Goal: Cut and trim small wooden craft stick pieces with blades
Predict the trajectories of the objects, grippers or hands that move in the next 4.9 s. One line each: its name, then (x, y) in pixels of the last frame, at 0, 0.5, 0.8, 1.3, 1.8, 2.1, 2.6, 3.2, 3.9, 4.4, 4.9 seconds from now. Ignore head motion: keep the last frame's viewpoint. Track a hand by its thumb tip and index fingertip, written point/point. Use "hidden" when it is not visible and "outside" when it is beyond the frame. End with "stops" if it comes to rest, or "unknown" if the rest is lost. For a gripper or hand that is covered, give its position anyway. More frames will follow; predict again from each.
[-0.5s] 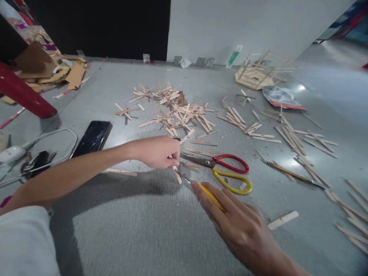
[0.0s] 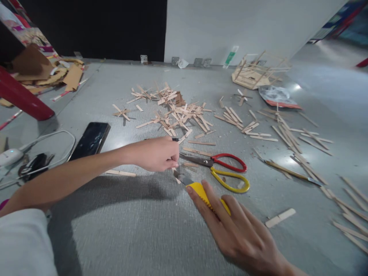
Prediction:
large yellow utility knife: (207, 196) (207, 200) (217, 201) (272, 161) (263, 167) stops
slim gold and black cutter: (290, 170) (290, 170) (290, 170) (290, 170) (290, 170) (290, 170) (299, 162) (241, 166) (275, 206) (224, 226) (226, 224)
small wooden craft stick piece: (177, 176) (178, 172) (180, 172) (178, 168) (175, 168) (178, 169) (177, 169) (177, 169) (180, 172) (179, 187) (186, 190)
left hand: (177, 165)/(160, 171) (175, 163)/(162, 166) (177, 162)/(164, 167) (178, 160)/(161, 166) (171, 159)/(157, 162) (175, 160)/(161, 163) (174, 160)/(161, 162) (174, 160)/(162, 165) (179, 162)/(166, 169) (182, 177)/(167, 182) (187, 180)/(169, 180)
right hand: (206, 206)/(192, 190) (215, 206)/(195, 185) (215, 205)/(201, 185) (254, 164)/(252, 150) (228, 166)/(220, 154) (232, 165)/(219, 152) (273, 152)/(297, 167) (230, 164)/(242, 162) (230, 182)/(234, 182) (200, 205)/(191, 203) (202, 200)/(197, 213)

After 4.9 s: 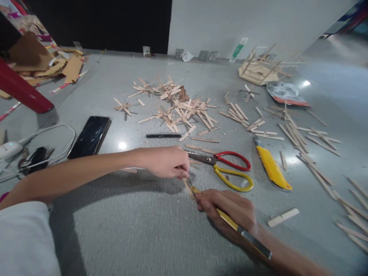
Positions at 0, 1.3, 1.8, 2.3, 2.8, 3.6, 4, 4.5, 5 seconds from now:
slim gold and black cutter: (231, 223) (238, 230) (224, 241) (228, 232) (236, 221) (238, 214) (237, 215) (235, 213) (235, 198)
left hand: (190, 177)/(172, 177) (189, 181)/(171, 179) (187, 179)/(171, 180) (186, 180)/(173, 186) (189, 180)/(173, 182) (192, 179)/(179, 185) stops
right hand: (206, 198)/(200, 211) (206, 201)/(201, 212) (193, 214)/(188, 202) (200, 198)/(191, 201) (207, 196)/(194, 195) (208, 188)/(200, 199) (207, 188)/(200, 200) (205, 188)/(206, 204) (206, 176)/(202, 195)

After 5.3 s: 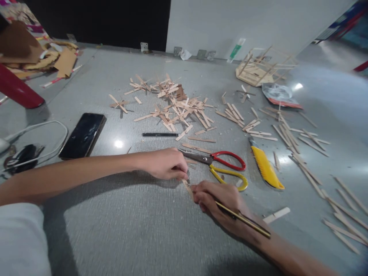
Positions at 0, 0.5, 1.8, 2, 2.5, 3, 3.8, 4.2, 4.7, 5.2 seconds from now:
slim gold and black cutter: (231, 212) (233, 212) (234, 205) (232, 215) (235, 214) (238, 230) (233, 205) (232, 201) (227, 201) (241, 224)
small wooden craft stick piece: (187, 186) (187, 185) (190, 183) (193, 182) (194, 182) (196, 173) (195, 176) (195, 176) (193, 175) (197, 174)
left hand: (188, 179)/(176, 183) (189, 178)/(174, 182) (190, 176)/(176, 180) (191, 174)/(177, 178) (193, 175)/(179, 179) (190, 170)/(178, 176) stops
right hand: (198, 190)/(198, 203) (196, 189)/(201, 206) (200, 180)/(198, 197) (200, 184)/(199, 197) (204, 181)/(203, 201) (206, 191)/(203, 204) (205, 175)/(201, 190) (204, 174)/(202, 190) (200, 176)/(201, 192) (211, 185)/(204, 191)

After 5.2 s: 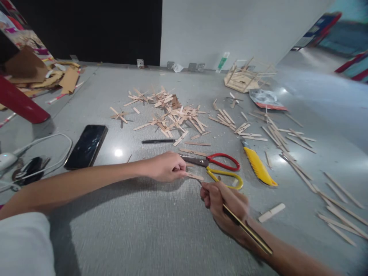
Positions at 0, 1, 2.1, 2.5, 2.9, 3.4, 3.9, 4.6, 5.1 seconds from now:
slim gold and black cutter: (237, 220) (270, 232) (256, 241) (253, 243) (250, 244) (265, 230) (232, 209) (229, 211) (225, 211)
small wooden craft stick piece: (194, 176) (218, 190) (212, 200) (213, 200) (209, 204) (212, 187) (192, 180) stops
left hand: (188, 176)/(175, 179) (209, 188)/(220, 190) (194, 193)/(192, 201) (197, 192)/(201, 201) (191, 194)/(192, 202) (201, 184)/(193, 195) (186, 179)/(175, 184) stops
right hand: (207, 186)/(202, 192) (233, 202)/(227, 193) (238, 218)/(213, 213) unknown

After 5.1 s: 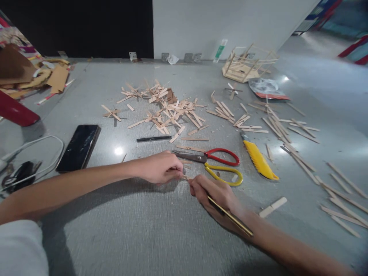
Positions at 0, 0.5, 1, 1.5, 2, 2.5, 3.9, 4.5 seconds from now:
slim gold and black cutter: (223, 210) (223, 207) (231, 227) (240, 207) (244, 206) (240, 205) hidden (226, 206)
small wooden craft stick piece: (187, 179) (186, 178) (190, 178) (200, 177) (205, 179) (202, 179) (191, 173) (187, 175)
left hand: (183, 177)/(172, 182) (180, 176)/(171, 181) (183, 176)/(173, 183) (201, 186)/(200, 186) (206, 186)/(194, 193) (192, 189)/(191, 197) (188, 177)/(182, 176) (186, 176)/(179, 178)
right hand: (194, 185)/(196, 197) (192, 182)/(196, 194) (203, 189)/(197, 192) (214, 176)/(212, 186) (221, 184)/(216, 182) (218, 186)/(212, 181) unknown

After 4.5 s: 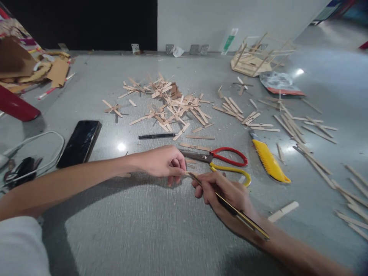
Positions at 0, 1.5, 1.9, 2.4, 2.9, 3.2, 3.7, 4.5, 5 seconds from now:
slim gold and black cutter: (233, 210) (250, 205) (255, 223) (260, 232) (262, 238) (265, 243) (265, 241) (257, 233) (275, 227)
small wooden craft stick piece: (191, 175) (210, 186) (217, 208) (219, 215) (220, 220) (220, 220) (214, 216) (214, 222) (221, 204)
left hand: (190, 177)/(182, 178) (199, 178)/(199, 179) (204, 194)/(207, 197) (207, 200)/(203, 203) (207, 202)/(203, 204) (205, 201)/(202, 209) (199, 200)/(202, 210) (201, 205)/(201, 213) (209, 191)/(209, 192)
right hand: (202, 183)/(197, 186) (215, 178)/(207, 184) (211, 195)/(208, 197) (211, 202)/(207, 207) (213, 204)/(209, 210) (214, 208)/(207, 213) (210, 210)/(204, 216) (202, 207)/(206, 214) (219, 189)/(208, 194)

